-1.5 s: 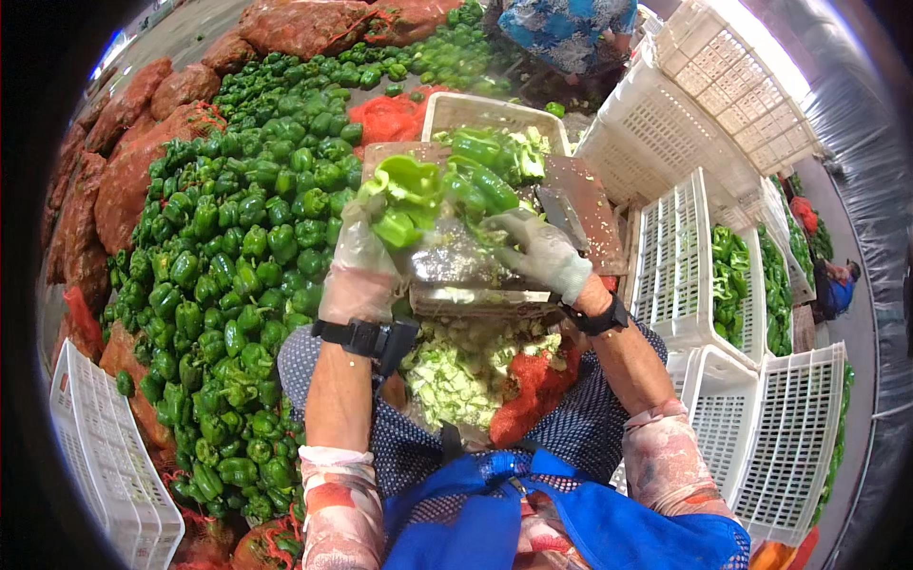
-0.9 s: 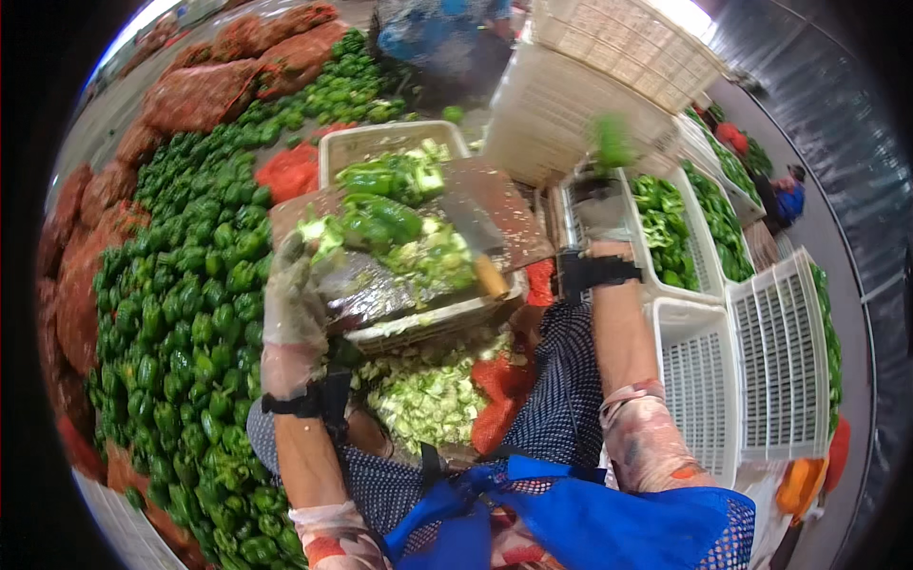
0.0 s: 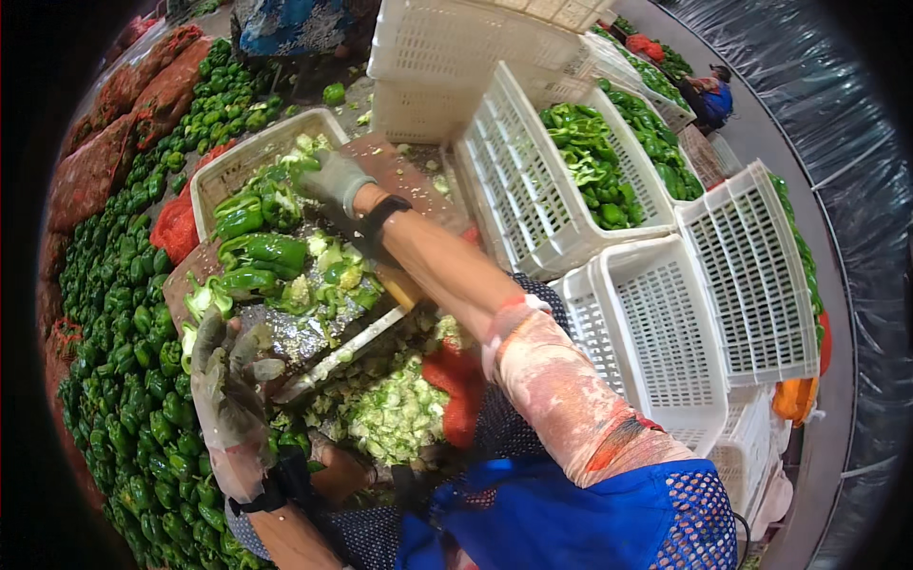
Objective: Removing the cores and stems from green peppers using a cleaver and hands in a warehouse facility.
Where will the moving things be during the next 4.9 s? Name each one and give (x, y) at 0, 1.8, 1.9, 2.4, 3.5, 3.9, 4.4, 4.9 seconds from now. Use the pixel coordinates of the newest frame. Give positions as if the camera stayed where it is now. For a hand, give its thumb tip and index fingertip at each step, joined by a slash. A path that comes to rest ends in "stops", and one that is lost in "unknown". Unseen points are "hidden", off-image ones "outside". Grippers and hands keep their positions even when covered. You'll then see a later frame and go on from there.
green pepper piece: (248, 282) (259, 331) (307, 226) hidden hidden hidden hidden hidden
green pepper half: (267, 252) (267, 252) (267, 252) (260, 266) (240, 321) (251, 312) (281, 332) (284, 321)
left hand: (214, 346)/(216, 309) (217, 340)/(233, 319) (204, 338)/(218, 319) (180, 358)/(194, 328) (250, 323)/(241, 304) (273, 339)/(244, 303) (291, 343)/(264, 304) (293, 330)/(263, 295)
right hand: (298, 175)/(315, 162) (271, 354)/(256, 327) (305, 248)/(301, 237) (278, 248)/(280, 222) (237, 294)/(233, 278) (273, 330)/(251, 291) (286, 250)/(282, 221) (309, 236)/(299, 200)

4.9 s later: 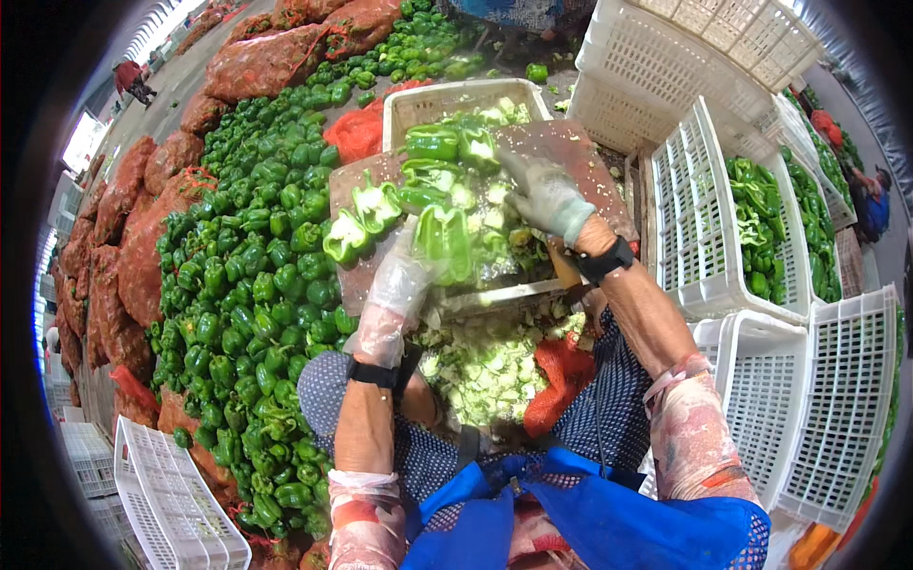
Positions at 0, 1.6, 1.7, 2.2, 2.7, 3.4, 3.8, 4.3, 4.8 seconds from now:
green pepper half: (444, 244) (407, 211) (393, 225) (426, 255) (396, 254) (375, 241) (497, 164) hidden hidden
left hand: (449, 254)/(430, 215) (415, 230)/(393, 192) (405, 231)/(391, 201) (423, 240)/(418, 201) (398, 240)/(380, 212) (342, 234)/(385, 210) (343, 231)/(382, 196) (275, 236)/(320, 208) (298, 235)/(338, 206)
right hand: (497, 181)/(497, 147) (433, 228)/(425, 211) (424, 263)/(408, 228) (435, 279)/(417, 239) (401, 283)/(396, 244) (404, 267)/(402, 239) (543, 169)/(527, 161) (468, 156)/(468, 143) (470, 160)/(473, 156)

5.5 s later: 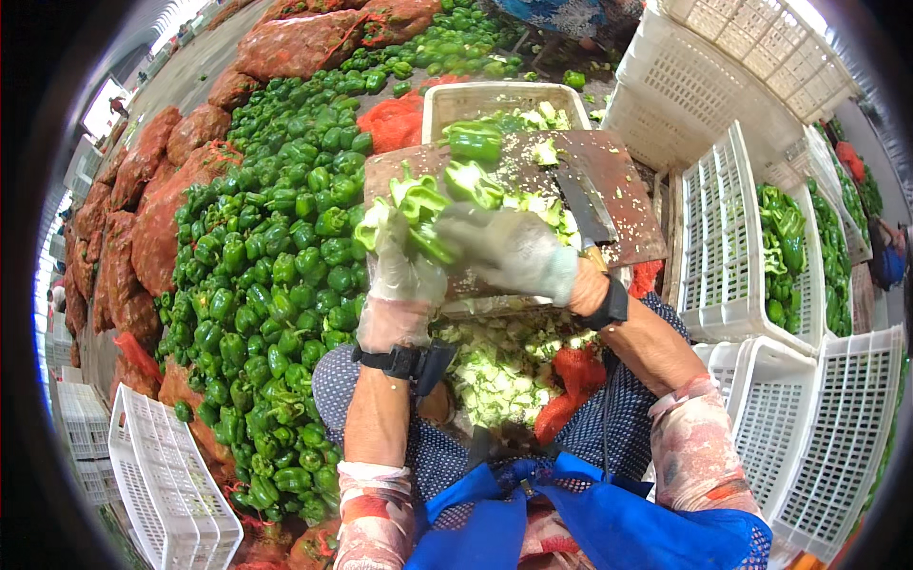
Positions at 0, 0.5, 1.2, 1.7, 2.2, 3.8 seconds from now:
green pepper half: (428, 237) (444, 247) (462, 258) (442, 244) (445, 238) hidden
pile of pepper cores and scraps: (542, 214) (542, 214) (542, 214) (542, 214) (542, 214) (523, 224)
left hand: (397, 203)/(433, 189) (395, 204)/(426, 194) (429, 204)/(457, 198) (416, 201)/(418, 179) (418, 207)/(439, 199) (379, 202)/(387, 175)
right hand: (478, 239)/(456, 209) (457, 258)/(448, 233) (472, 206)/(465, 185) (471, 257)/(477, 248) (489, 239)/(474, 233) (559, 209)/(563, 164)

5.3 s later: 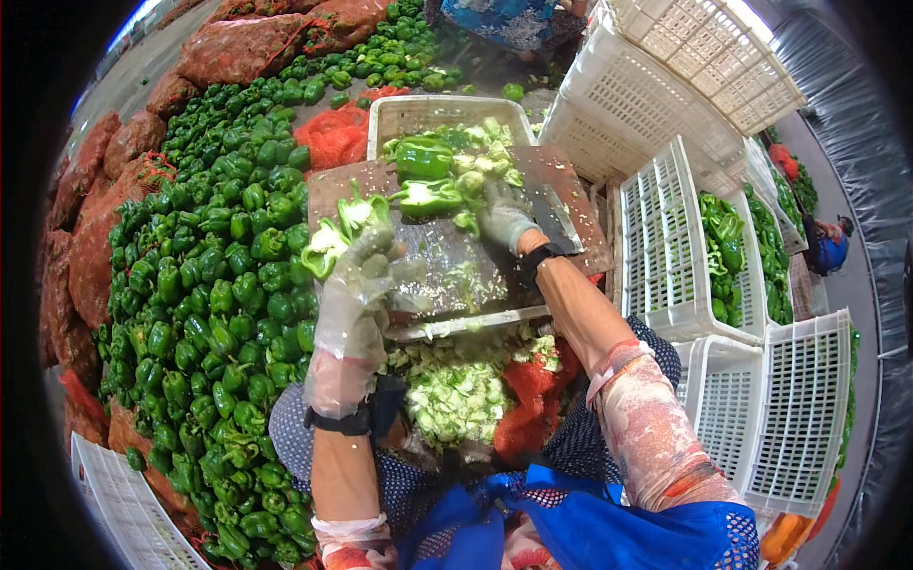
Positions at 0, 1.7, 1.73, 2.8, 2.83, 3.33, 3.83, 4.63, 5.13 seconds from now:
large green pepper half: (424, 158) (396, 171) (400, 172) (367, 266) (371, 264) (396, 273) (423, 305) (433, 291) (430, 306)
left hand: (385, 263)/(377, 233) (355, 269)/(363, 245) (362, 268)/(366, 245) (353, 259)/(363, 218) (356, 257)/(364, 216) (360, 261)/(374, 229) (380, 268)/(400, 253) (399, 268)/(402, 242) (374, 280)/(397, 242)
right hand: (477, 209)/(477, 178) (420, 151)/(417, 129) (422, 155)/(419, 132) (397, 272)/(392, 233) (397, 273)/(392, 232) (402, 289)/(385, 265) (413, 307)/(393, 279) (410, 314)/(429, 278) (441, 275)/(410, 259)

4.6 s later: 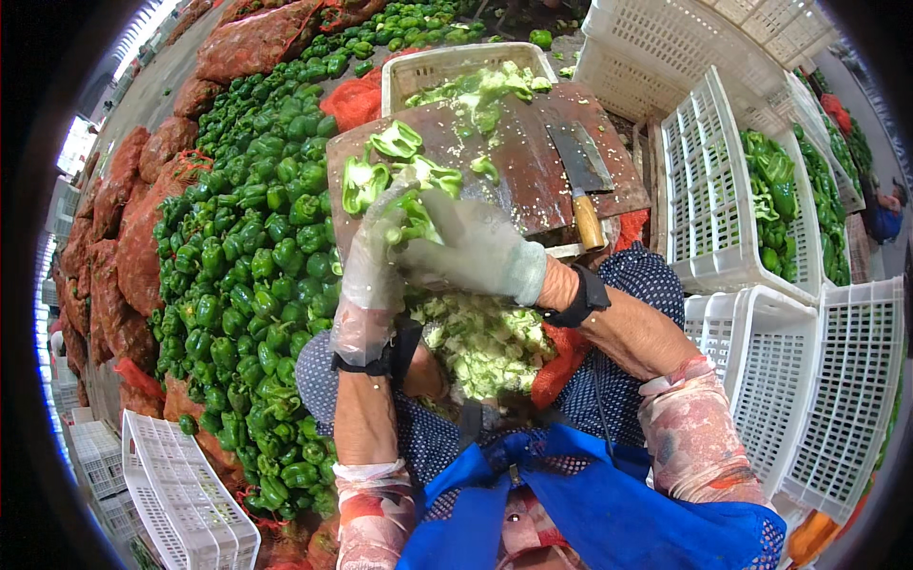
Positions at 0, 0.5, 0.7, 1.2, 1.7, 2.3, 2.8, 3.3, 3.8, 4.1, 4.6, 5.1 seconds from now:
large green pepper half: (411, 221) (392, 229) (352, 236) (381, 231) (406, 242) (446, 230) (395, 208) (427, 215) (405, 196) (411, 210) (539, 274) hidden
left hand: (399, 206)/(408, 182) (361, 217)/(393, 181) (278, 225)/(341, 185) (351, 211)/(401, 191) (386, 211)/(431, 183) (447, 210)/(458, 189) (341, 196)/(385, 171) (395, 198)/(417, 173) (384, 201)/(365, 166) (366, 205)/(395, 185) (495, 204)/(483, 190) (372, 204)/(385, 185)
right hand: (406, 249)/(432, 214) (425, 205)/(403, 195) (482, 149)/(485, 111) (407, 261)/(405, 231) (416, 260)/(424, 259) (448, 252)/(444, 238) (439, 241)/(425, 192) (453, 203)/(444, 175) (423, 229)/(423, 154) (443, 233)/(434, 153) (514, 203)/(521, 168) (485, 295)/(486, 277)

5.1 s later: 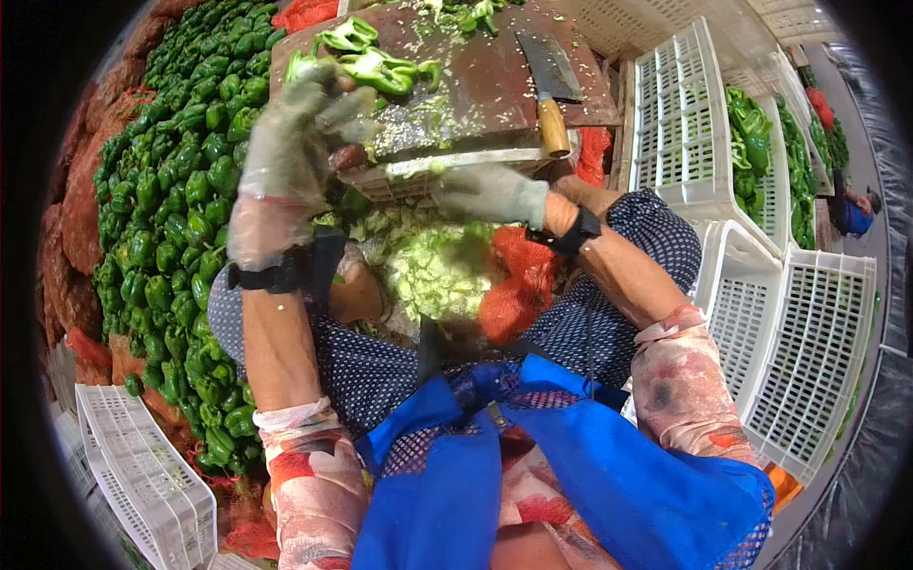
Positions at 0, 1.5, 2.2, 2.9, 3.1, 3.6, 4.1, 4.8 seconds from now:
green pepper half: (378, 73) (378, 73) (310, 95) (322, 121) (337, 123) (337, 124) (333, 131) (348, 116)
left hand: (322, 76)/(340, 63) (159, 138)/(186, 101) (226, 102)/(289, 60) (275, 71)/(336, 63) (296, 65)/(345, 56) (321, 83)/(351, 55) (316, 75)/(341, 59) (323, 96)/(352, 49)
right hand: (440, 199)/(441, 183) (441, 39)/(452, 10) (313, 86)/(309, 36) (331, 114)/(321, 80) (340, 123)/(341, 82) (318, 129)/(321, 93) (329, 131)/(348, 102) (350, 96)/(337, 102)

